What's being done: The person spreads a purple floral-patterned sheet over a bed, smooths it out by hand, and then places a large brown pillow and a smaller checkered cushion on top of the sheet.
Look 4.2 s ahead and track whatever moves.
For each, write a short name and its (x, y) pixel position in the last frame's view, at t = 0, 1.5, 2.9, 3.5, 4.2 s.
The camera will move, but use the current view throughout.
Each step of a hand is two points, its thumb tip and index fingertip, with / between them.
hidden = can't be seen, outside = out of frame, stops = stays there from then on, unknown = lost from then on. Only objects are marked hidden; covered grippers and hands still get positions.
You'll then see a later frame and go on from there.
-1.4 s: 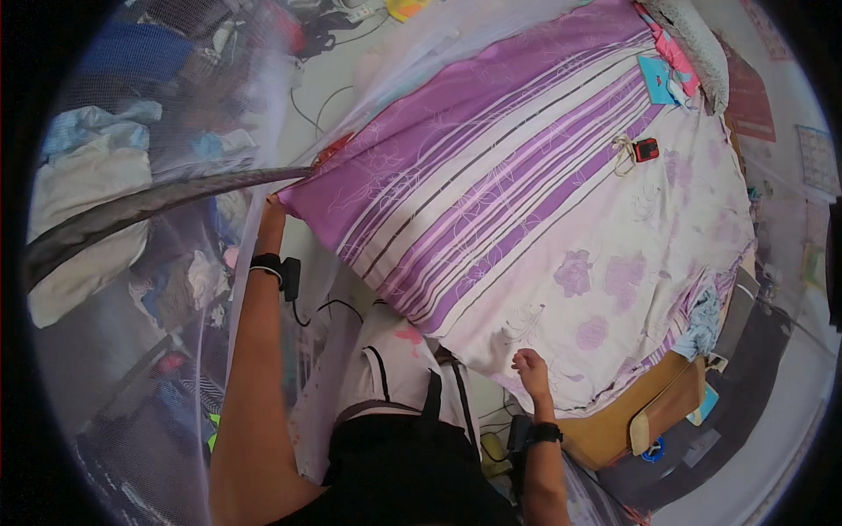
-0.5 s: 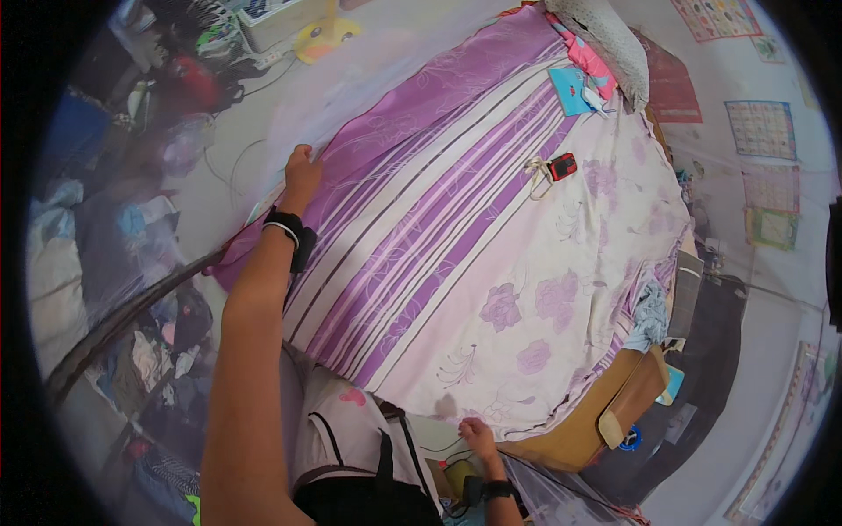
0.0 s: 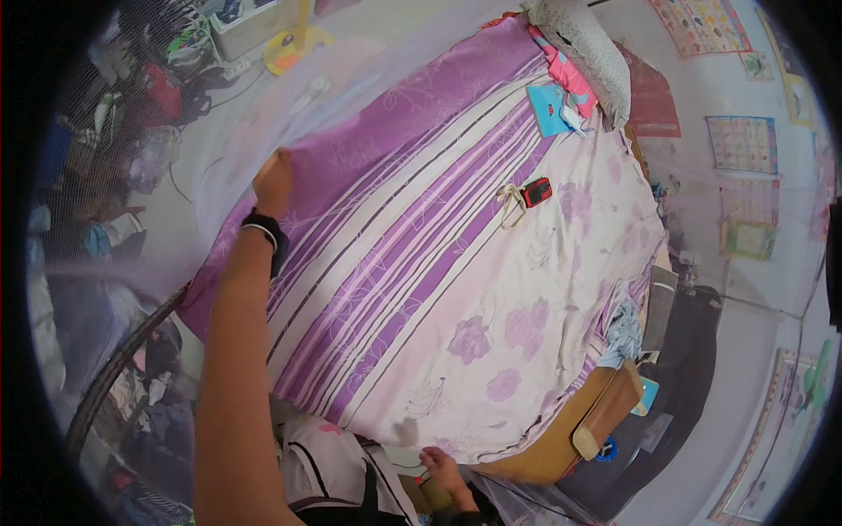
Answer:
purple floral striped bed sheet: (460, 256) (492, 324) (515, 327) stops
sheer lilac mosquito net: (539, 506) (539, 506) (539, 506) outside outside
left hand: (291, 166)/(281, 153) (353, 434)/(353, 426) (371, 426)/(367, 423) (418, 463)/(412, 460) (522, 489)/(527, 475)
right hand: (422, 453)/(423, 448) (476, 440)/(482, 436) (497, 510)/(502, 504) outside outside

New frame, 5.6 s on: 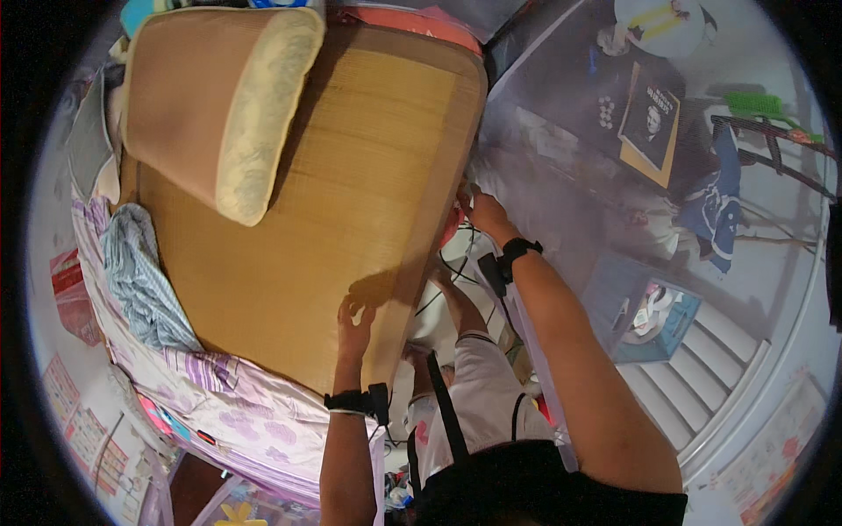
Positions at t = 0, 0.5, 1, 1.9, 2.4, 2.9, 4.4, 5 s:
red plastic bag: (451, 224) (455, 214) (420, 288) (466, 288) (438, 296) (439, 273) hidden hidden
left hand: (366, 307)/(348, 291) (384, 299)/(354, 284) (377, 302)/(351, 285) (448, 284)/(409, 246) (435, 292)/(405, 259) (426, 297)/(398, 268) (438, 294)/(411, 267) (342, 311)/(330, 299)
right hand: (463, 201)/(472, 186) (447, 213)/(443, 209) (439, 283)/(429, 267) (432, 292)/(422, 295) (430, 293)/(429, 292) (437, 234)/(440, 236) (454, 252)/(453, 254) (416, 219)/(417, 236)

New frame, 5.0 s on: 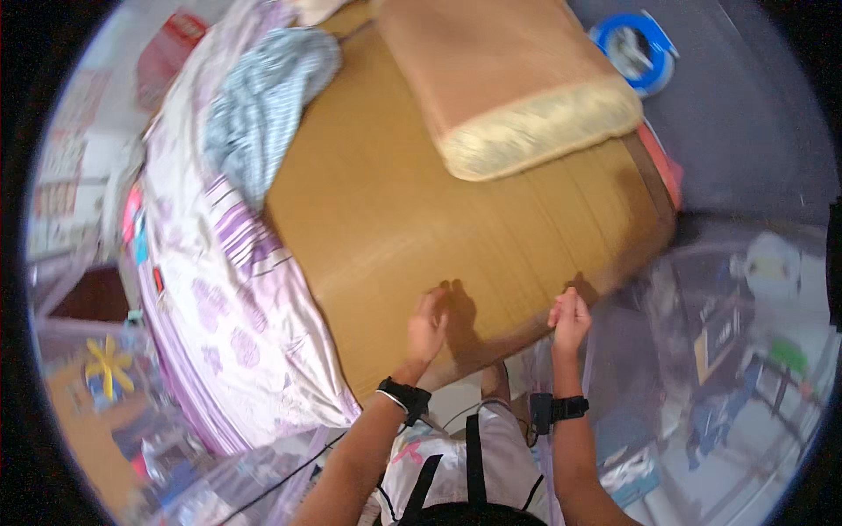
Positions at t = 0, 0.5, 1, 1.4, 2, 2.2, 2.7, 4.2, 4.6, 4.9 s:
purple floral striped bed sheet: (224, 289) (213, 298) (233, 283) (245, 265) (246, 249) (238, 254) (221, 269) (233, 255) stops
light blue striped cloth: (266, 105) (266, 105) (266, 105) (266, 105) (266, 105) (266, 105) (266, 105) (253, 149) (290, 207) (371, 274)
left hand: (445, 307)/(444, 290) (275, 245)/(258, 241) (361, 282)/(365, 272) (418, 328)/(422, 325) (363, 170)/(343, 162) (309, 200)/(301, 191) (234, 284)/(229, 281) (467, 411)/(458, 430) (462, 405)/(471, 400) (352, 218)/(393, 214)
right hand: (573, 288)/(560, 300) (473, 241)/(479, 268) (485, 245)/(489, 272) (474, 245)/(481, 271) (472, 248)/(477, 275) (477, 249)/(480, 276) (479, 246)/(483, 274) (440, 263)/(444, 280) (461, 303)/(451, 289) (588, 481)/(579, 471)

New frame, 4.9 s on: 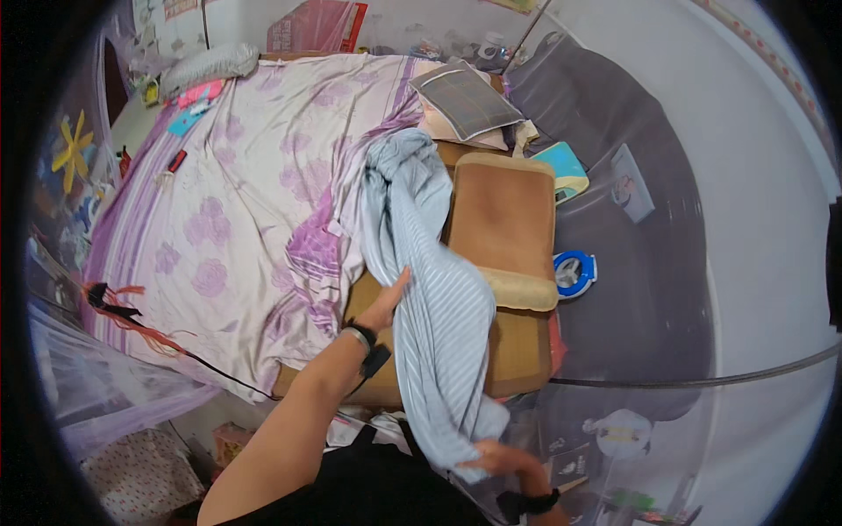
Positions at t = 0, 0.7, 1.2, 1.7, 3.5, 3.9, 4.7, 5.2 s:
light blue striped cloth: (428, 289) (422, 310) (531, 326) (534, 348) (269, 290) (285, 281) (106, 251) (131, 271)
left hand: (409, 268)/(414, 282) (419, 423)/(422, 411) (391, 308)/(380, 251) (474, 310)/(484, 307) (152, 346)/(150, 328) (245, 292)/(268, 292) (104, 249)/(108, 252) (248, 417)/(252, 405)
right hand: (469, 469)/(461, 465) (442, 374)/(437, 366) (623, 421)/(635, 404) (639, 391)/(649, 379) (286, 228)/(292, 233) (262, 285)/(268, 278) (373, 437)/(380, 453) (416, 441)/(415, 446)

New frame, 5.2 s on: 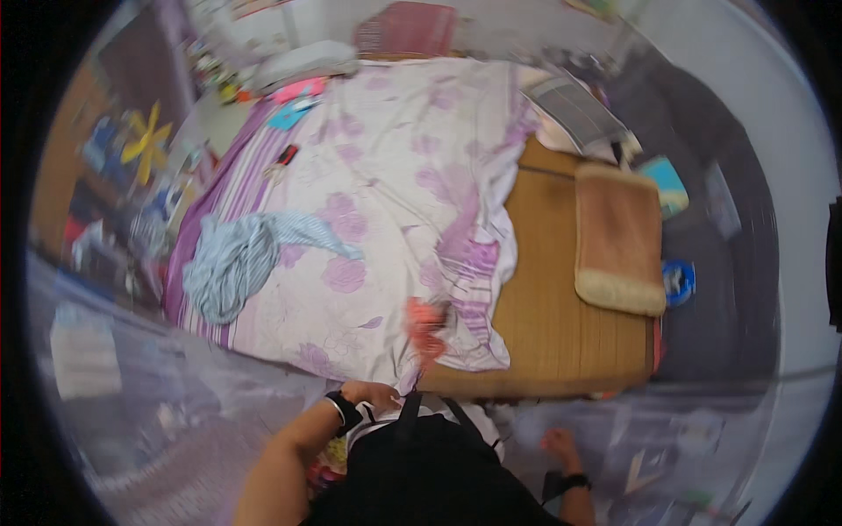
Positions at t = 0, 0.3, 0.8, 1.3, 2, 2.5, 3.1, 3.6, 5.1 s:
purple floral striped bed sheet: (368, 210) (368, 210) (367, 231) (446, 261) (443, 293) (437, 287) (453, 252) (463, 252) (425, 229)
large brown woven pillow: (620, 239) (620, 239) (620, 239) (620, 239) (620, 239) (620, 239) (620, 239) (620, 239) (633, 257)
left hand: (398, 406)/(397, 394) (416, 422)/(424, 412) (474, 383)/(476, 378) (473, 381)/(471, 375) (470, 398)/(461, 403) (436, 427)/(433, 433) (479, 374)/(473, 380) (492, 365)/(487, 369) (587, 273)/(581, 280)
right hand: (548, 428)/(545, 433) (540, 429)/(537, 436) (483, 314)/(480, 321) (615, 402)/(615, 400) (626, 424)/(622, 427) (626, 438)/(623, 441) (612, 347)/(624, 343) (604, 337)/(606, 336) (550, 337)/(545, 349)

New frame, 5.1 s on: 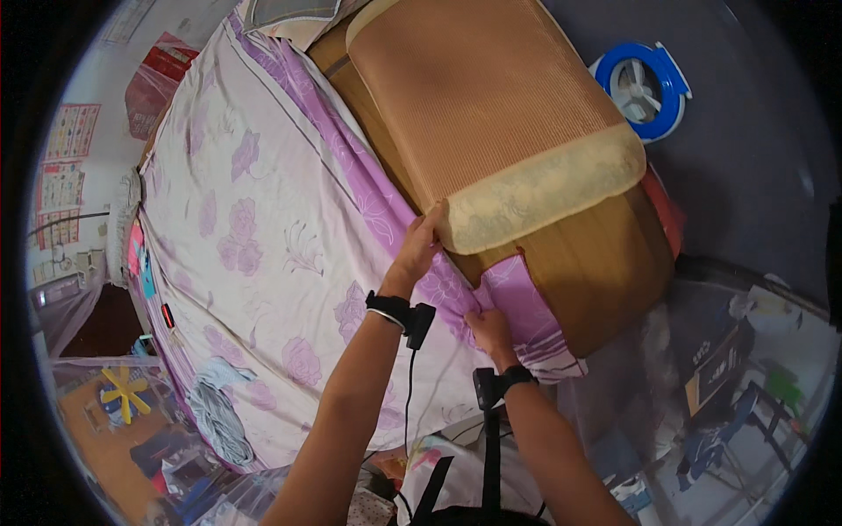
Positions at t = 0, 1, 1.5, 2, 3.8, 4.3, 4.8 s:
purple floral striped bed sheet: (289, 256) (365, 210) (360, 239) (391, 241) (375, 258) (414, 264) (409, 262)
large brown woven pillow: (493, 118) (254, 372) (256, 432) (296, 409) (310, 404) (317, 402) (329, 401)
left hand: (439, 205)/(448, 210) (187, 432)/(181, 409) (236, 445)/(227, 425) (236, 437)/(230, 418) (246, 432)/(238, 413) (249, 430)/(240, 411) (256, 426)/(248, 406)
right hand: (468, 312)/(477, 324) (472, 308)/(473, 327) (656, 179)/(663, 178) (614, 288)/(630, 281) (571, 268)/(569, 267) (672, 256)/(695, 251) (641, 317)/(642, 324)

